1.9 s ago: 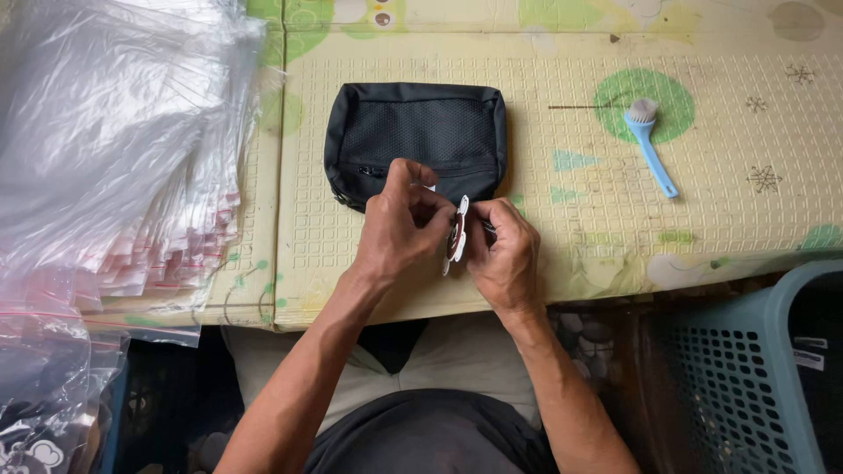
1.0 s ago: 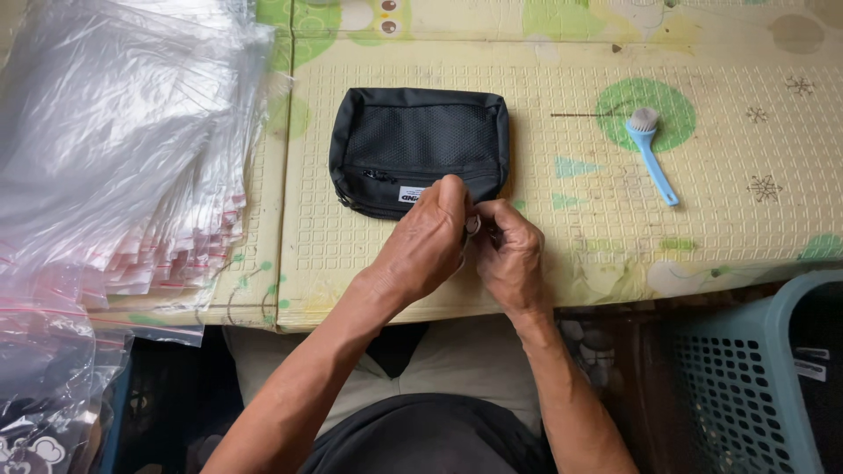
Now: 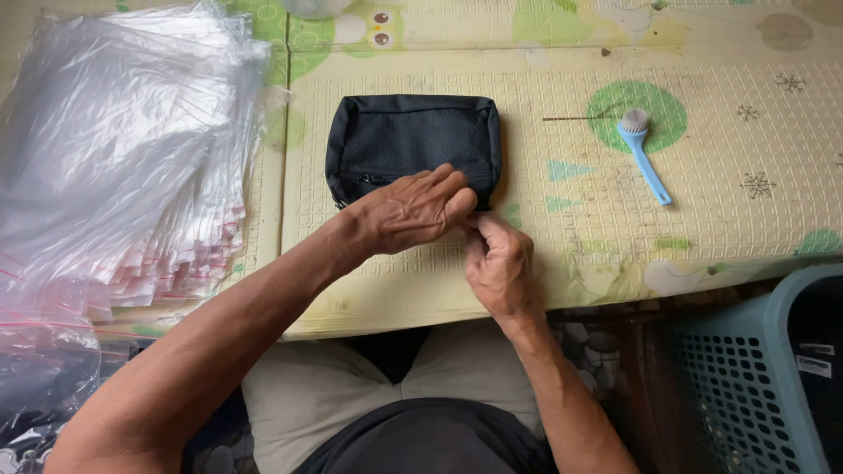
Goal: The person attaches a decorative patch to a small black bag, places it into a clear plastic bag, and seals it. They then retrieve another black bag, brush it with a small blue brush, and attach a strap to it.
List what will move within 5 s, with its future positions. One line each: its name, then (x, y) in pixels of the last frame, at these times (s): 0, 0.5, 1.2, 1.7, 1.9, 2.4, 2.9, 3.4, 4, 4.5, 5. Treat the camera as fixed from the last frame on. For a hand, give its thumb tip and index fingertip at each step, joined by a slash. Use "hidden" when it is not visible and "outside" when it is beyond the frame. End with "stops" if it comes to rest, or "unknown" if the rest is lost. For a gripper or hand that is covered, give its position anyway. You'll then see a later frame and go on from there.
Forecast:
skull-and-crossbones patch: (453, 219) (448, 213) (435, 199) (433, 210) (432, 210) stops
left hand: (453, 216)/(452, 208) (445, 214)/(437, 217) (447, 239)/(446, 208) (448, 221)/(448, 219) (448, 222)/(447, 218) (447, 220)/(446, 217) (447, 218)/(446, 215) (447, 217)/(445, 217) (446, 216)/(443, 216) (443, 216)/(443, 216) (438, 215)/(441, 219)
right hand: (467, 224)/(460, 232) (466, 218)/(452, 213) (460, 215)/(453, 216) (459, 216)/(453, 214) (460, 217)/(452, 216) (463, 212)/(458, 200) (480, 220)/(476, 207) (460, 224)/(461, 223) (457, 216)/(460, 212) (450, 202)/(451, 204) (458, 203)/(458, 202)

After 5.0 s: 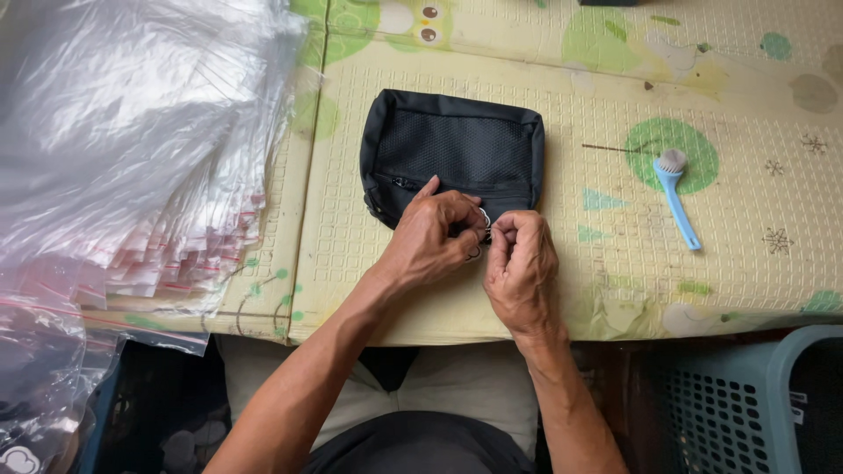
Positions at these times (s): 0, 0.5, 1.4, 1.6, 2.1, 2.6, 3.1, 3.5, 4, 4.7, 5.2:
right hand: (502, 226)/(503, 225) (504, 234)/(515, 229) (493, 246)/(504, 238) (496, 245)/(503, 237) (501, 233)/(507, 230) (508, 240)/(498, 239) (488, 244)/(493, 248) (487, 242)/(492, 250) (487, 238)/(494, 244) (488, 229)/(485, 224) (491, 234)/(486, 232)

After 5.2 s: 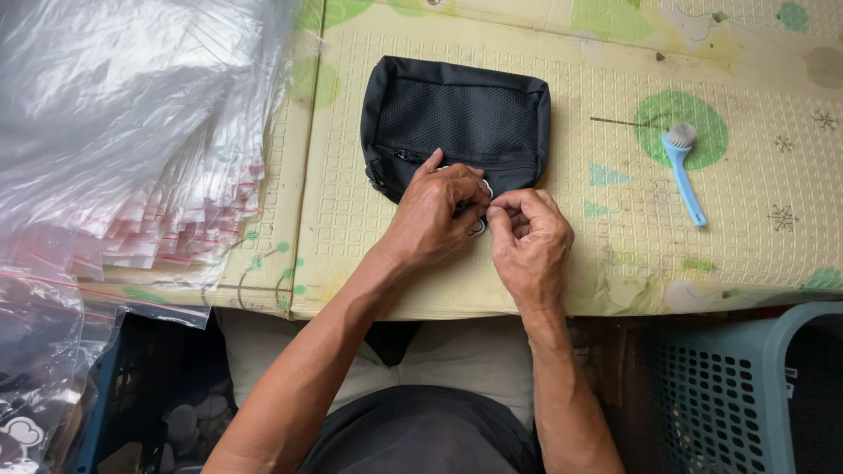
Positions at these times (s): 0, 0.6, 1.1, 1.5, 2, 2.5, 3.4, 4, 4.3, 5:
skull-and-crossbones patch: (469, 201) (471, 201) (471, 203) (472, 206) (473, 205) (482, 221) (485, 216) (479, 190) stops
left hand: (483, 214)/(485, 213) (486, 217)/(488, 213) (490, 209)/(487, 212) (492, 208)/(487, 209) (487, 194)/(482, 197) (486, 211)/(483, 206) (512, 241)/(493, 216) (489, 223)/(498, 213) (490, 217)/(495, 213) (492, 215)/(491, 211)
right hand: (497, 208)/(493, 206) (502, 198)/(503, 192) (494, 203)/(497, 193) (506, 212)/(506, 210) (507, 239)/(510, 245) (511, 202)/(507, 213) (506, 207)/(522, 183) (508, 209)/(524, 191) (502, 216)/(515, 208) (499, 228)/(507, 219)

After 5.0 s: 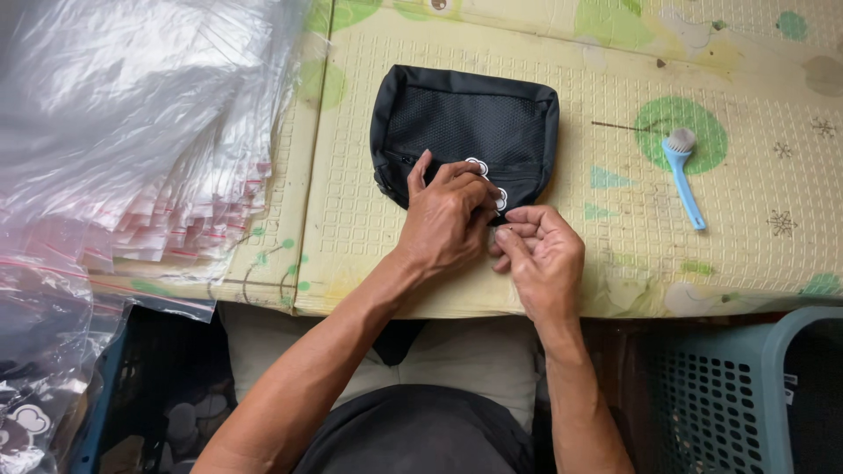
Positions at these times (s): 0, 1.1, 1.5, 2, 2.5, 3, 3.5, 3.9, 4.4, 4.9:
right hand: (501, 229)/(509, 219) (513, 208)/(507, 213) (497, 232)/(510, 228) (497, 217)/(496, 207) (511, 215)/(505, 200) (498, 220)/(493, 221) (504, 217)/(490, 222) (499, 213)/(496, 216) stops

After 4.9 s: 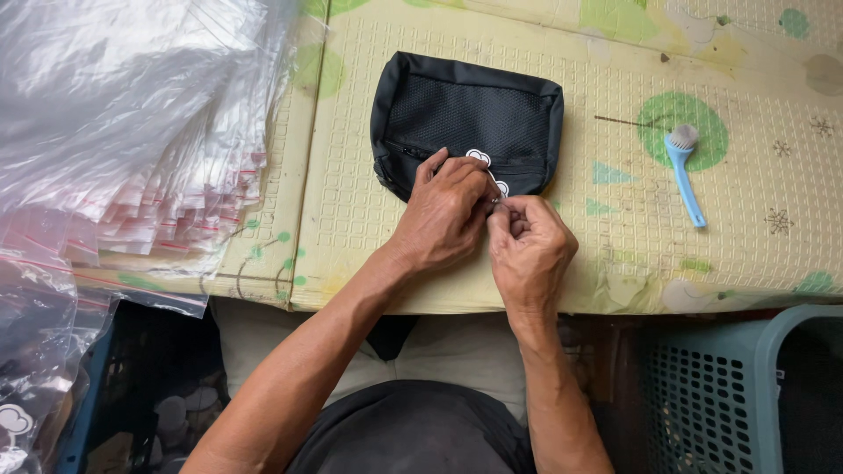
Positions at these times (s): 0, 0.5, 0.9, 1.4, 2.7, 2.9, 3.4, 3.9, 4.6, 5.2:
left hand: (490, 209)/(488, 205) (490, 209)/(488, 203) (489, 207)/(488, 200) (490, 208)/(483, 199) (487, 214)/(485, 208) (491, 214)/(489, 206) (496, 217)/(487, 210) (493, 214)/(480, 206) (477, 210)/(480, 190) (470, 205)/(479, 193)
right hand: (505, 207)/(501, 210) (505, 208)/(500, 204) (502, 207)/(505, 205) (499, 215)/(500, 214) (501, 208)/(493, 208) (503, 206)/(494, 207) (501, 208)/(493, 210) (508, 214)/(498, 218) (499, 219)/(500, 226) (497, 221)/(496, 231)

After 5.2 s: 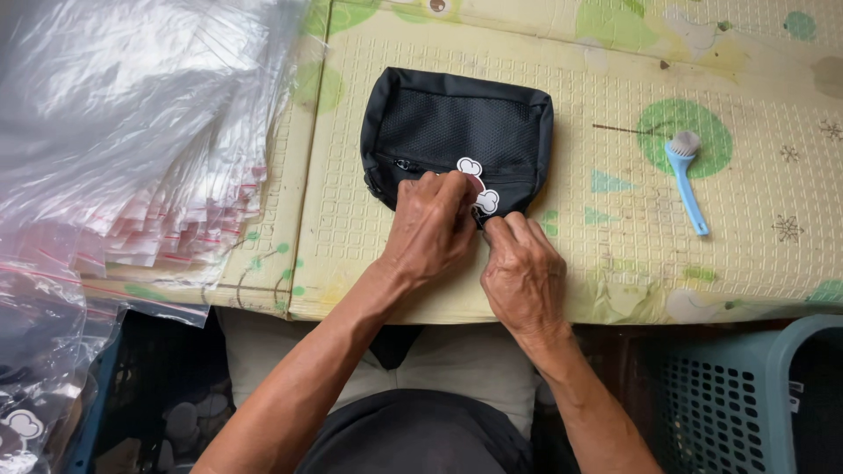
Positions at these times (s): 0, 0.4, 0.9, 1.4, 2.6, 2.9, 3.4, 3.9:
small black zippered bag: (456, 142) (456, 142) (456, 142) (456, 142) (454, 147) (476, 146) (486, 151) (486, 151)
skull-and-crossbones patch: (466, 191) (469, 190) (477, 191) (481, 197) (513, 196) stops
clear plastic zip bag: hidden hidden hidden hidden hidden hidden (111, 121) (133, 100)
left hand: (464, 215)/(472, 203) (463, 213)/(469, 202) (468, 217)/(475, 201) (465, 214)/(461, 134) (385, 159)/(356, 125) (415, 159)/(389, 141) (200, 75)/(193, 83) (227, 91)/(227, 82)
right hand: (491, 231)/(491, 241) (493, 236)/(490, 244) (496, 233)/(492, 242) (492, 235)/(492, 241) (522, 203)/(550, 179) (546, 187)/(579, 170) (549, 194)/(572, 179) (558, 195)/(583, 179)

